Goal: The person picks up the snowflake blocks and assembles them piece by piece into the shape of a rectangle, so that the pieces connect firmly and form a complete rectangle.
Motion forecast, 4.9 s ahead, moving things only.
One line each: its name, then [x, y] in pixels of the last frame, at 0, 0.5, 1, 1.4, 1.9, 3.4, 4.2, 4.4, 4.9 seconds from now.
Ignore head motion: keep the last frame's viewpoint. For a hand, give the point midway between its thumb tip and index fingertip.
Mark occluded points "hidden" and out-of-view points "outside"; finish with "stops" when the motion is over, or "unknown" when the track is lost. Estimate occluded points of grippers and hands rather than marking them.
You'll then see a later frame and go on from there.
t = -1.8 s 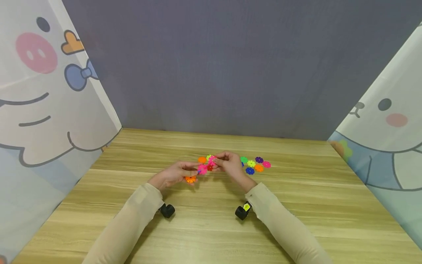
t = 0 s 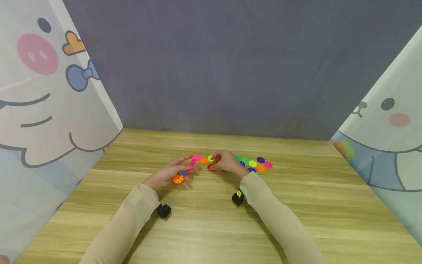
chain of linked snowflake blocks: [189, 170] [188, 167] [188, 171] [193, 173] [195, 174] [196, 176] [195, 178] [192, 177] [187, 176]
red snowflake block: [210, 167] [209, 167] [213, 168] [215, 165] [216, 161] [213, 164] [211, 166] [208, 165] [202, 162]
left hand: [190, 163] [188, 160] [191, 161] [199, 164] [202, 165] [202, 168] [201, 171] [199, 171] [192, 168]

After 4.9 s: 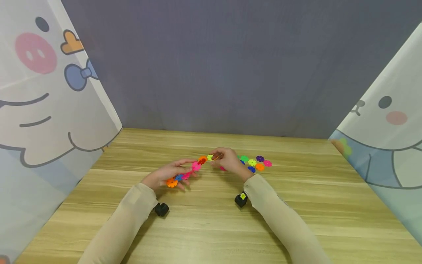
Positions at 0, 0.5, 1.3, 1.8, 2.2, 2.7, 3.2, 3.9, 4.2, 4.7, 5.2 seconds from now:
red snowflake block: [202, 161] [199, 157] [192, 153] [193, 156] [193, 157] [194, 156] [197, 157] [201, 160] [202, 161] stops
orange snowflake block: [202, 158] [202, 158] [203, 159] [205, 161] [207, 165] [209, 162] [211, 160] stops
left hand: [192, 167] [190, 163] [186, 159] [188, 160] [188, 159] [188, 155] [191, 156] [197, 160] stops
right hand: [208, 161] [203, 162] [200, 162] [203, 165] [205, 166] [208, 163] [210, 160] stops

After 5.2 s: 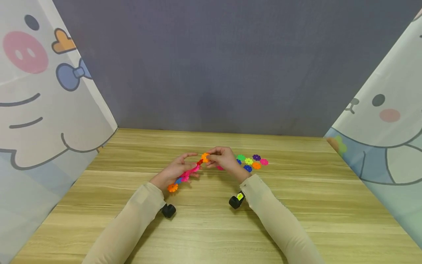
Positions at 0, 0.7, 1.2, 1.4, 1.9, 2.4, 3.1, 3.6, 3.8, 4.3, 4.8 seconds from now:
orange snowflake block: [206, 158] [209, 159] [208, 157] [208, 157] [204, 156] [198, 153] stops

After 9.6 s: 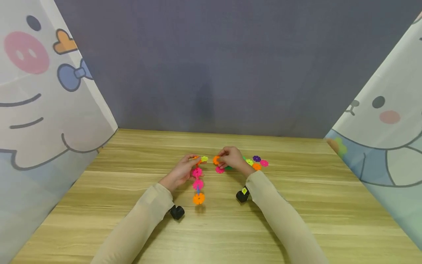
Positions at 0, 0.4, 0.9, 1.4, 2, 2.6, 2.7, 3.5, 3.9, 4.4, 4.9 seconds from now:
orange snowflake block: [216, 160] [215, 158] [213, 158] [212, 159] [211, 159] [209, 160] stops
right hand: [216, 160] [215, 158] [214, 158] [213, 160] [213, 160] [212, 161] [212, 160] [220, 166] [219, 171] [220, 172] [223, 169]

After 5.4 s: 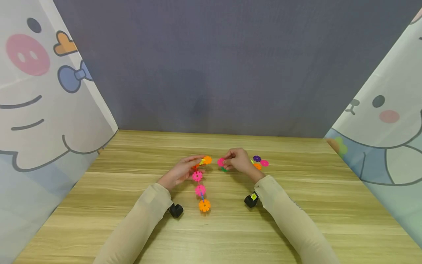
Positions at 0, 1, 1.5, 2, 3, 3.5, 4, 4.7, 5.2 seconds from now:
chain of linked snowflake blocks: [200, 185] [200, 186] [200, 187] [202, 187] [204, 185] [222, 187] [214, 188] [204, 190] [205, 189]
red snowflake block: [196, 169] [196, 169] [196, 170] [198, 171] [197, 170] [210, 176] [204, 178] [197, 177] [196, 178]
orange snowflake block: [196, 166] [197, 166] [197, 167] [198, 169] [198, 167] [205, 173] [199, 172] [194, 172] [192, 173]
yellow snowflake block: [202, 162] [203, 163] [203, 164] [204, 165] [204, 162] [209, 167] [204, 168] [199, 168] [196, 168]
pink snowflake block: [222, 162] [217, 158] [216, 160] [217, 160] [215, 156] [216, 154] [214, 156] [210, 159] [206, 157]
left hand: [201, 159] [202, 160] [203, 161] [204, 163] [204, 159] [210, 161] [206, 163] [202, 161] [202, 161]
right hand: [222, 163] [218, 160] [219, 161] [219, 162] [216, 157] [217, 154] [221, 160] [223, 168] [222, 171]

